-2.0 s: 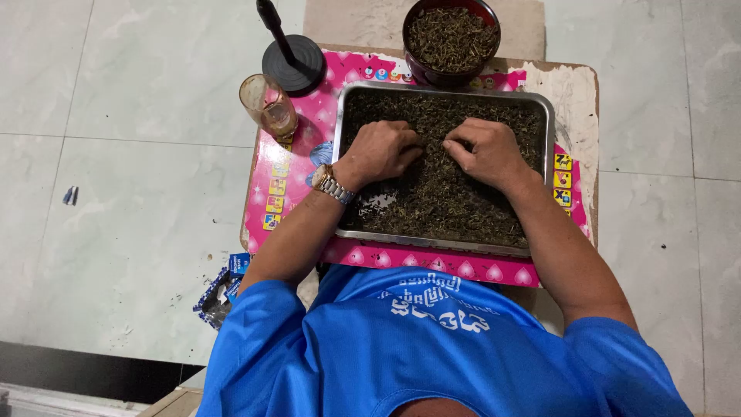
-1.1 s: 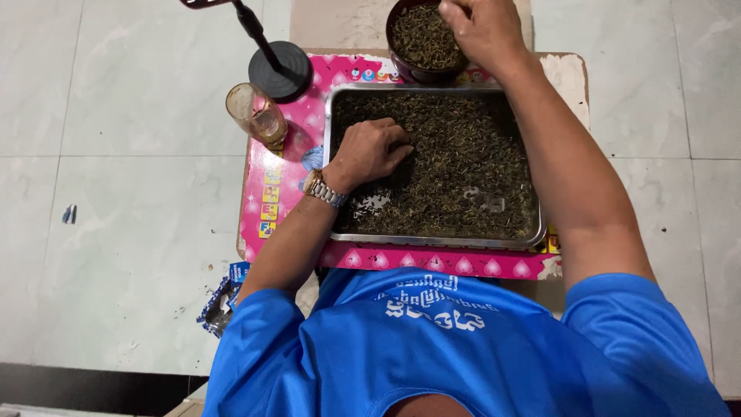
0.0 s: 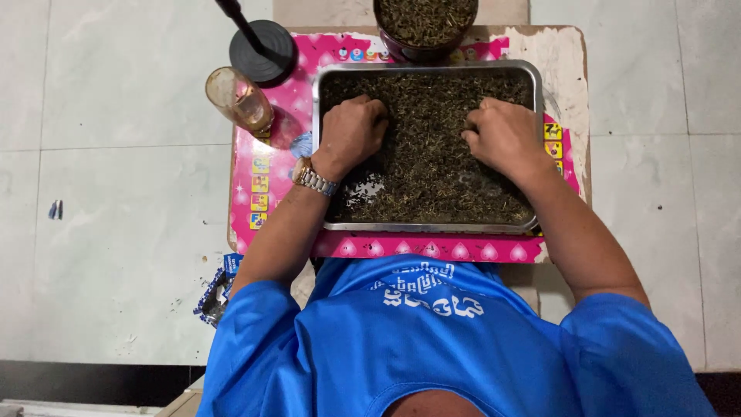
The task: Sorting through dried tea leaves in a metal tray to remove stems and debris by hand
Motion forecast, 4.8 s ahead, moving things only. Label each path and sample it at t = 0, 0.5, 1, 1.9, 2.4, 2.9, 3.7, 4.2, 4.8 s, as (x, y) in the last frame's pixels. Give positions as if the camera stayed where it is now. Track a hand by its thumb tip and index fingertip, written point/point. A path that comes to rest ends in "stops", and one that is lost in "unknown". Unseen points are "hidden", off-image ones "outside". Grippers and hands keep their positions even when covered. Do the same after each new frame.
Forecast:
right hand: (470, 136)/(473, 129) (460, 127)/(460, 123) (456, 114)/(458, 110) (461, 39)/(458, 37) (459, 51)/(455, 35) (431, 116)/(425, 103) (447, 129)/(449, 122) (445, 118)/(444, 119) (452, 43)/(450, 44)

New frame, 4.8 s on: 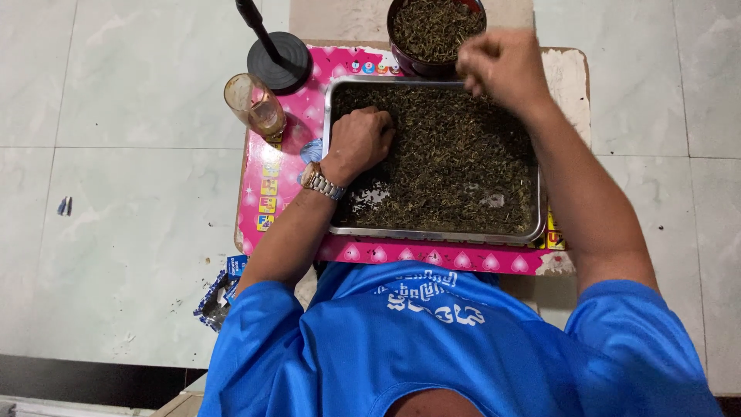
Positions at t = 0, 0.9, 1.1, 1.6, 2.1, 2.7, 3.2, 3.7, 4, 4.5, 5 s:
left hand: (391, 130)/(382, 130) (392, 131)/(393, 129) (400, 141)/(399, 134) (388, 125)/(387, 124) (390, 133)/(391, 130) (388, 134)/(391, 130) (389, 131)/(388, 131) (383, 135)/(387, 130) (381, 130)/(385, 129) (378, 138)/(385, 131) (394, 146)/(401, 146)
right hand: (462, 59)/(460, 60) (473, 176)/(475, 158) (467, 180)/(468, 170) (455, 147)/(454, 137) (426, 146)/(433, 139) (426, 126)/(429, 127) (464, 23)/(472, 23) (425, 140)/(418, 131) (413, 158)/(411, 155) (440, 141)/(438, 139) (440, 131)/(444, 127)

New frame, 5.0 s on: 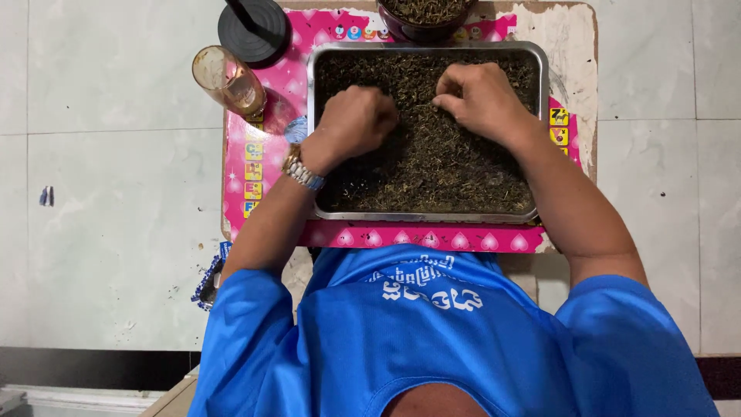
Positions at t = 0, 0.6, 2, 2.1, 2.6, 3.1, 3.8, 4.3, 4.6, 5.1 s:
dried tea leaves: (427, 133) (425, 134) (427, 136) (427, 135) (428, 136) (429, 134) (425, 116) (428, 130) stops
left hand: (385, 122)/(392, 121) (409, 105)/(410, 104) (417, 101)/(424, 97) (416, 101)/(422, 93) (409, 90)/(410, 85) (355, 141)/(345, 129) (397, 124)/(396, 74) (387, 152)/(406, 139) (367, 112)/(379, 106) (378, 115)/(379, 116)
right hand: (434, 103)/(438, 99) (436, 99)/(432, 90) (426, 94)/(426, 98) (426, 95)/(428, 104) (449, 7)/(451, 16) (475, 92)/(484, 73) (452, 107)/(441, 67) (442, 126)/(431, 106) (445, 104)/(437, 86) (417, 95)/(412, 84)

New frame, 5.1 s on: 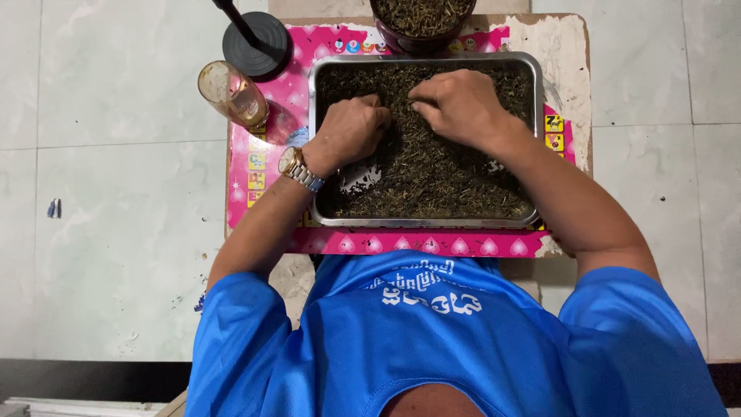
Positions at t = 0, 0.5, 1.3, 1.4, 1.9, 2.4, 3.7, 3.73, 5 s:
left hand: (376, 125)/(377, 125) (377, 126)/(377, 124) (392, 117)/(393, 112) (389, 113)/(392, 109) (390, 133)/(399, 127) (390, 124)/(385, 120) (393, 104)/(396, 103) (394, 105)/(396, 103) (387, 95)/(384, 80)
right hand: (414, 104)/(409, 95) (422, 132)/(424, 123) (425, 105)/(419, 97) (435, 95)/(428, 89) (438, 93)/(432, 82) (414, 117)/(407, 112) (403, 110)/(403, 105) (403, 110)/(403, 105) outside

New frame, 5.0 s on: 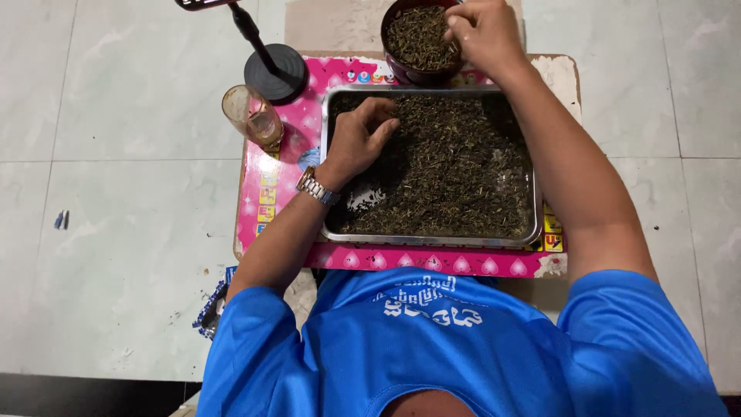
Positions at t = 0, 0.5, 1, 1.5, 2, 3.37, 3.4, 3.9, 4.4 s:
left hand: (397, 121)/(394, 108) (393, 131)/(393, 128) (394, 130)/(395, 128) (394, 134)/(394, 132) (391, 139)/(394, 133) (401, 134)/(398, 145) (401, 134)/(398, 145) (402, 129)/(394, 145) (404, 152)/(402, 142)
right hand: (449, 19)/(444, 16) (458, 137)/(459, 126) (457, 139)/(456, 133) (457, 77)/(452, 76) (451, 140)/(461, 125) (435, 137)/(424, 122) (435, 136)/(424, 121) (438, 134)/(427, 126) (432, 148)/(429, 136)

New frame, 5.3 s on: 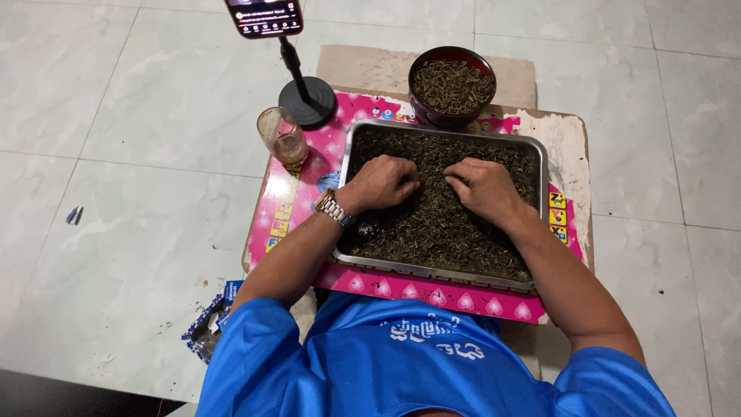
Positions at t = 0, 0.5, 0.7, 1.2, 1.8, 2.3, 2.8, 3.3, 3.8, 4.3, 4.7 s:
dried tea leaves: (439, 205) (437, 205) (436, 206) (437, 205) (437, 206) (437, 205) (437, 205) (437, 204) (435, 185) (437, 202) (437, 202)
left hand: (414, 184)/(413, 181) (414, 202)/(415, 193) (420, 190)/(417, 183) (421, 175)/(409, 180) (414, 193)/(417, 187) (418, 199)/(413, 184) (418, 181)/(416, 178) (399, 222)/(393, 188) (422, 194)/(431, 161) (406, 179)/(410, 172) (421, 178)/(423, 170)
right hand: (446, 177)/(444, 173) (436, 202)/(436, 192) (437, 195)/(439, 190) (440, 186)/(440, 178) (439, 195)/(439, 193) (427, 210)/(433, 188) (437, 187)/(437, 182) (448, 203)/(457, 184) (452, 202)/(438, 158) (452, 173)/(448, 163) (440, 181)/(442, 175)

